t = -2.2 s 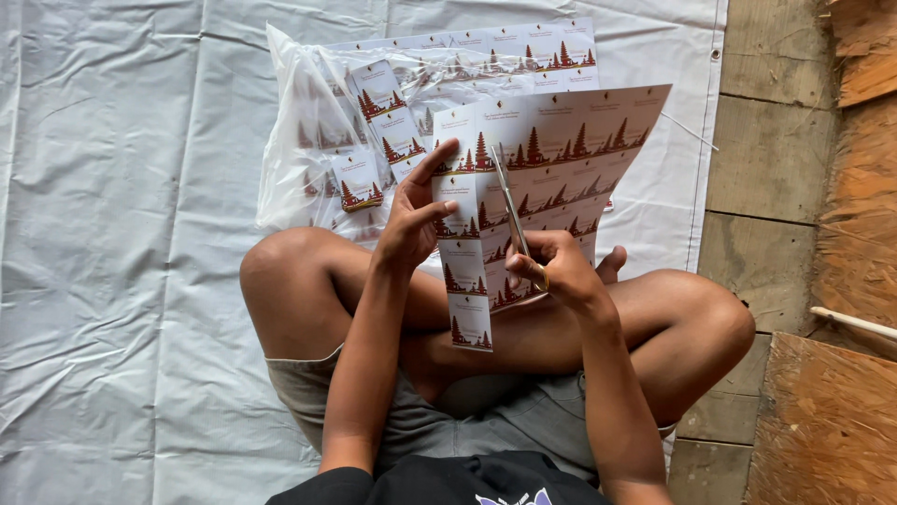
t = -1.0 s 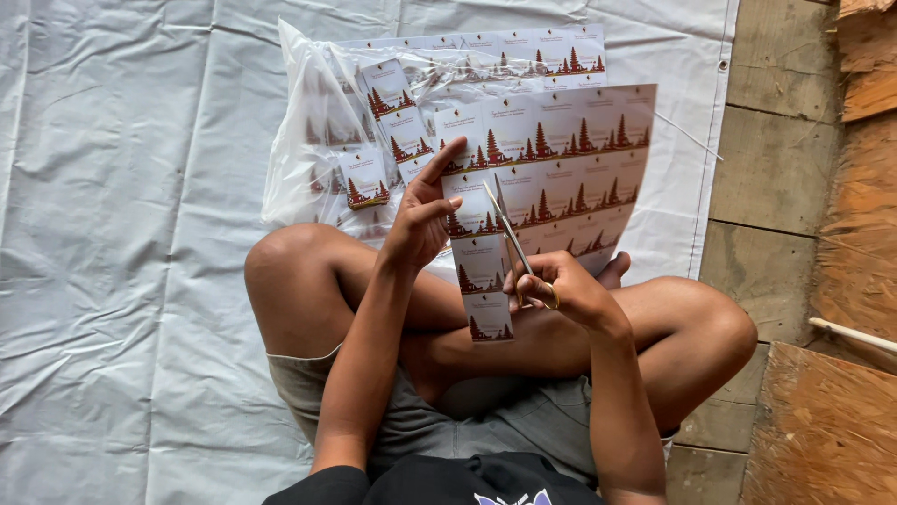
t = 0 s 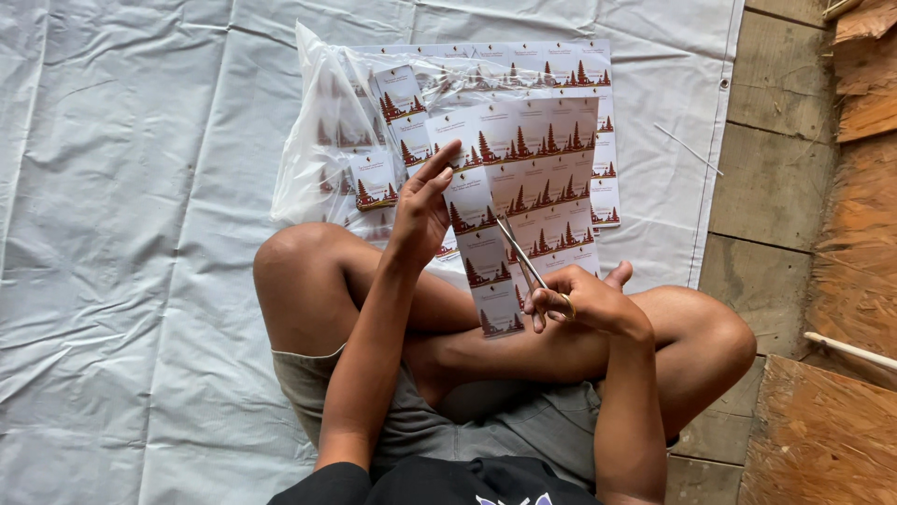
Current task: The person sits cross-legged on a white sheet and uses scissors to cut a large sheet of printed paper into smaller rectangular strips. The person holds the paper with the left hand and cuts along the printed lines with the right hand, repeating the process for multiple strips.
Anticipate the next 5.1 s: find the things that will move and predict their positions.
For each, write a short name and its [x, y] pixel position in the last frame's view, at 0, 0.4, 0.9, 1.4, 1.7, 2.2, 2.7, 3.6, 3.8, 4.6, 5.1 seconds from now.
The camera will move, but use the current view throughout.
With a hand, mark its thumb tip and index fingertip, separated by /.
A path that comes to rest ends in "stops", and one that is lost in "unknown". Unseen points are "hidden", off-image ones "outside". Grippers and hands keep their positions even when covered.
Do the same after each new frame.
metal scissors: [530, 269] [524, 254] [536, 258] [527, 244] [520, 242] [525, 236] [524, 242] [535, 257] stops
large printed label sheet: [540, 189] [539, 189] [567, 213] [582, 211] [579, 207] [581, 201] [579, 200] [581, 199] [583, 198] [575, 199] [570, 203]
printed strip of four labels: [476, 229] [474, 230] [484, 242] [489, 249] [488, 247] [489, 249] [484, 268] [503, 277] stops
left hand: [451, 177]/[457, 143] [467, 200]/[460, 144] [490, 215]/[480, 162] [498, 226]/[492, 166] [499, 228]/[493, 168] [494, 211]/[493, 162] [487, 208]/[489, 165] [502, 225]/[499, 170] stops
right hand: [524, 292]/[530, 324] [515, 277]/[520, 310] [517, 294]/[528, 303] [508, 267]/[515, 275] [500, 265]/[512, 280] [515, 252]/[516, 276] [504, 256]/[507, 270] [493, 252]/[510, 268] [493, 252]/[506, 265] [504, 252]/[516, 271] [508, 250]/[520, 273]

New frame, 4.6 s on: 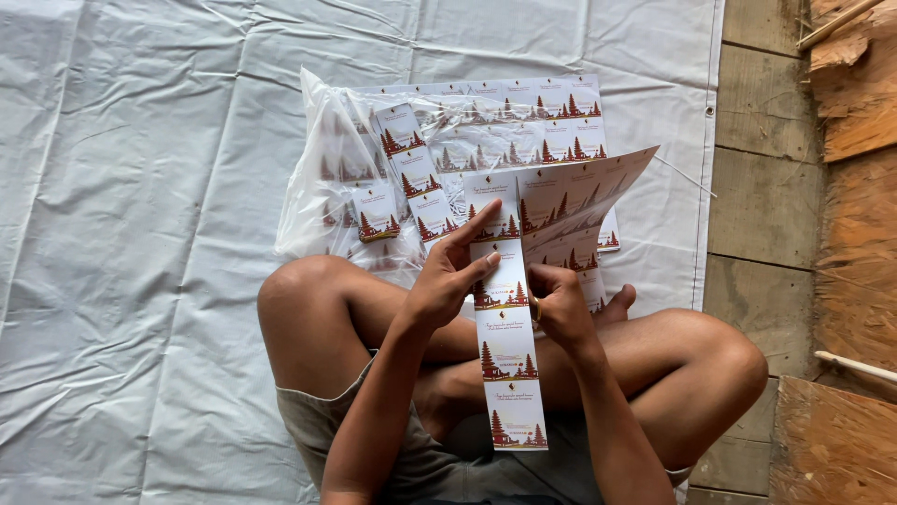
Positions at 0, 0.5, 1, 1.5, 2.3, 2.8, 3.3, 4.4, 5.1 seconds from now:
metal scissors: [531, 288] [531, 285] [531, 288] [532, 287] [534, 282] [535, 246] [549, 241] [520, 234] [525, 232]
large printed label sheet: [568, 231] [563, 235] [565, 233] [567, 231] [572, 231] [549, 238] stops
printed strip of four labels: [502, 309] [502, 309] [503, 309] [505, 307] [506, 313] [496, 310] [439, 263] [427, 202] [422, 197]
left hand: [503, 261]/[496, 204] [503, 263]/[497, 205] [506, 265]/[499, 205] [507, 265]/[497, 207] [507, 270]/[498, 210] [499, 268]/[493, 212] [431, 222]/[420, 161] [410, 167]/[379, 120] [411, 171]/[397, 135]
right hand: [503, 283]/[516, 301] [507, 280]/[520, 303] [502, 285]/[517, 302] [494, 283]/[511, 296] [494, 281]/[510, 291] [509, 271]/[525, 291] [518, 274]/[518, 278] [488, 270]/[497, 276] [492, 265]/[502, 272]

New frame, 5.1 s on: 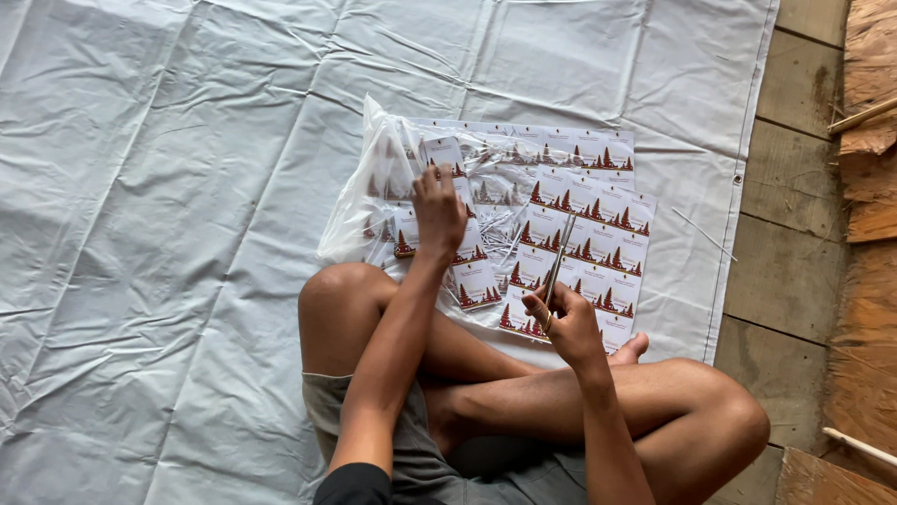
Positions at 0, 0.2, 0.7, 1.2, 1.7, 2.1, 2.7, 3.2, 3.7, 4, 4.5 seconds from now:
metal scissors: [555, 271] [564, 269] [579, 264] [581, 270] [578, 269] [594, 299] [534, 334] [539, 327] [534, 322] stops
large printed label sheet: [579, 260] [579, 260] [579, 260] [590, 261] [587, 265] [612, 249] [563, 205] [563, 203] [554, 202] stops
left hand: [453, 199]/[445, 165] [513, 249]/[514, 237] [535, 300]/[518, 255] [546, 309]/[526, 281] [541, 325]/[533, 268] [547, 292]/[554, 270] [520, 274]/[508, 241] [531, 281]/[515, 243] stops
right hand: [521, 297]/[528, 304] [530, 290]/[535, 302] [549, 278]/[548, 290] [551, 278]/[549, 294] [552, 277]/[548, 293] [546, 308]/[541, 302] [512, 342]/[515, 367] [515, 339]/[529, 361] stops

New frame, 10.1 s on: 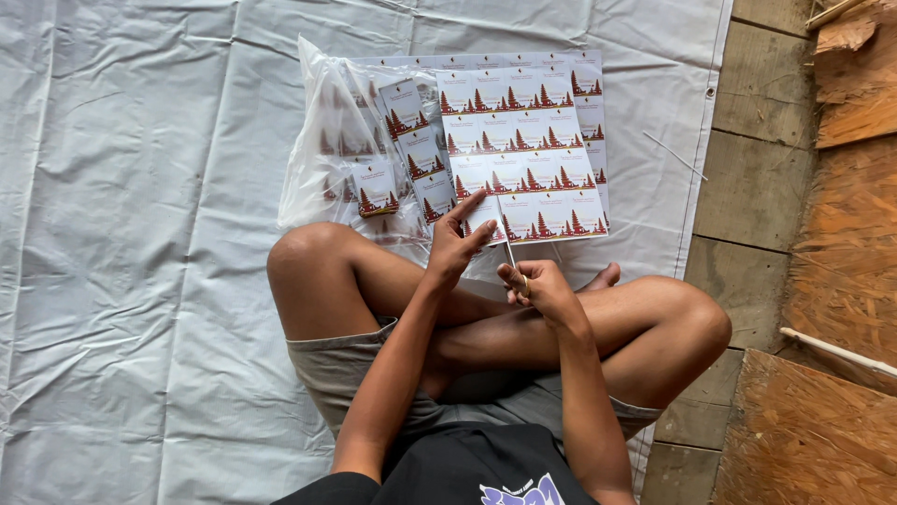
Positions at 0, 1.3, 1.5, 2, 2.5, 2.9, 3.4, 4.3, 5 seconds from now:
large printed label sheet: [519, 153] [519, 152] [524, 156] [533, 162] [517, 163] [521, 168] stops

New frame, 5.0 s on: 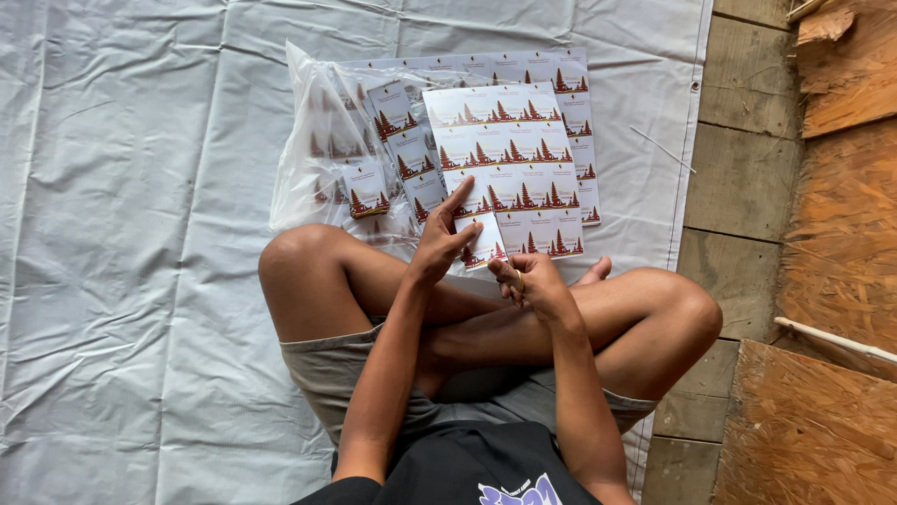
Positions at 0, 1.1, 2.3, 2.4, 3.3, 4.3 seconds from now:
right hand: [489, 259]/[500, 281] [505, 246]/[498, 276] [490, 260]/[498, 277] [488, 260]/[498, 278] [486, 263]/[497, 278] [484, 268]/[495, 281]

